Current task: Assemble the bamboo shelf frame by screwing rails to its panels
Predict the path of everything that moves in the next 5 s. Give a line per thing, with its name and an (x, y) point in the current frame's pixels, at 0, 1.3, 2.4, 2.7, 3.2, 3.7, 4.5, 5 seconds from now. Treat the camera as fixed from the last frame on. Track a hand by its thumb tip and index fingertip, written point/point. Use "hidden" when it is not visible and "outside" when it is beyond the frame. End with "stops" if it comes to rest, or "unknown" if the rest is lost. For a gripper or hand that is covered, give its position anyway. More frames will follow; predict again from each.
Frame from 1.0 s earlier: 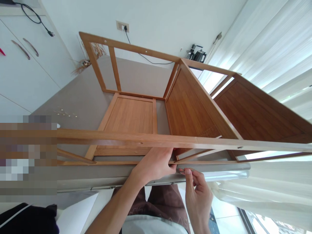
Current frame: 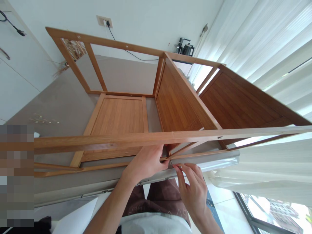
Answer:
right hand: (179, 169)/(176, 168) (178, 165)/(178, 167) (179, 170)/(177, 170) (178, 172)/(176, 168) (176, 169)/(176, 167) (179, 163)/(178, 167) (180, 170)/(179, 168) (177, 171)/(176, 168)

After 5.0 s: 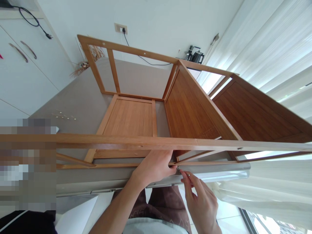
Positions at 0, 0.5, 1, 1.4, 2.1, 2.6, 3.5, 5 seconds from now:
right hand: (185, 178)/(184, 174) (191, 169)/(184, 175) (188, 171)/(184, 176) (189, 176)/(186, 176) (184, 178)/(183, 176) (188, 170)/(184, 176) (190, 173)/(185, 177) (183, 176)/(181, 173)

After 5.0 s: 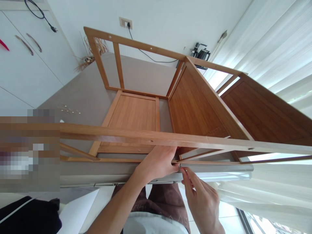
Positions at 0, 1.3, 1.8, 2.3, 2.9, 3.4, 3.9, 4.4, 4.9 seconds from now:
right hand: (185, 174)/(184, 171) (189, 174)/(187, 171) (186, 174)/(185, 172) (191, 168)/(186, 174) (190, 173)/(189, 171) (185, 175)/(185, 172) (191, 168)/(186, 172) (192, 168)/(187, 173) (186, 174)/(186, 172)

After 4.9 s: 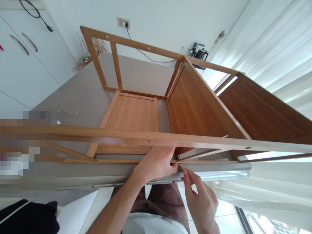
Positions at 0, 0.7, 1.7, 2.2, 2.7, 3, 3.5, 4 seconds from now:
right hand: (185, 173)/(185, 172) (185, 174)/(184, 171) (192, 170)/(185, 176) (189, 172)/(185, 173) (186, 172)/(183, 173) (185, 173)/(182, 171) (189, 167)/(185, 176) (187, 174)/(185, 176)

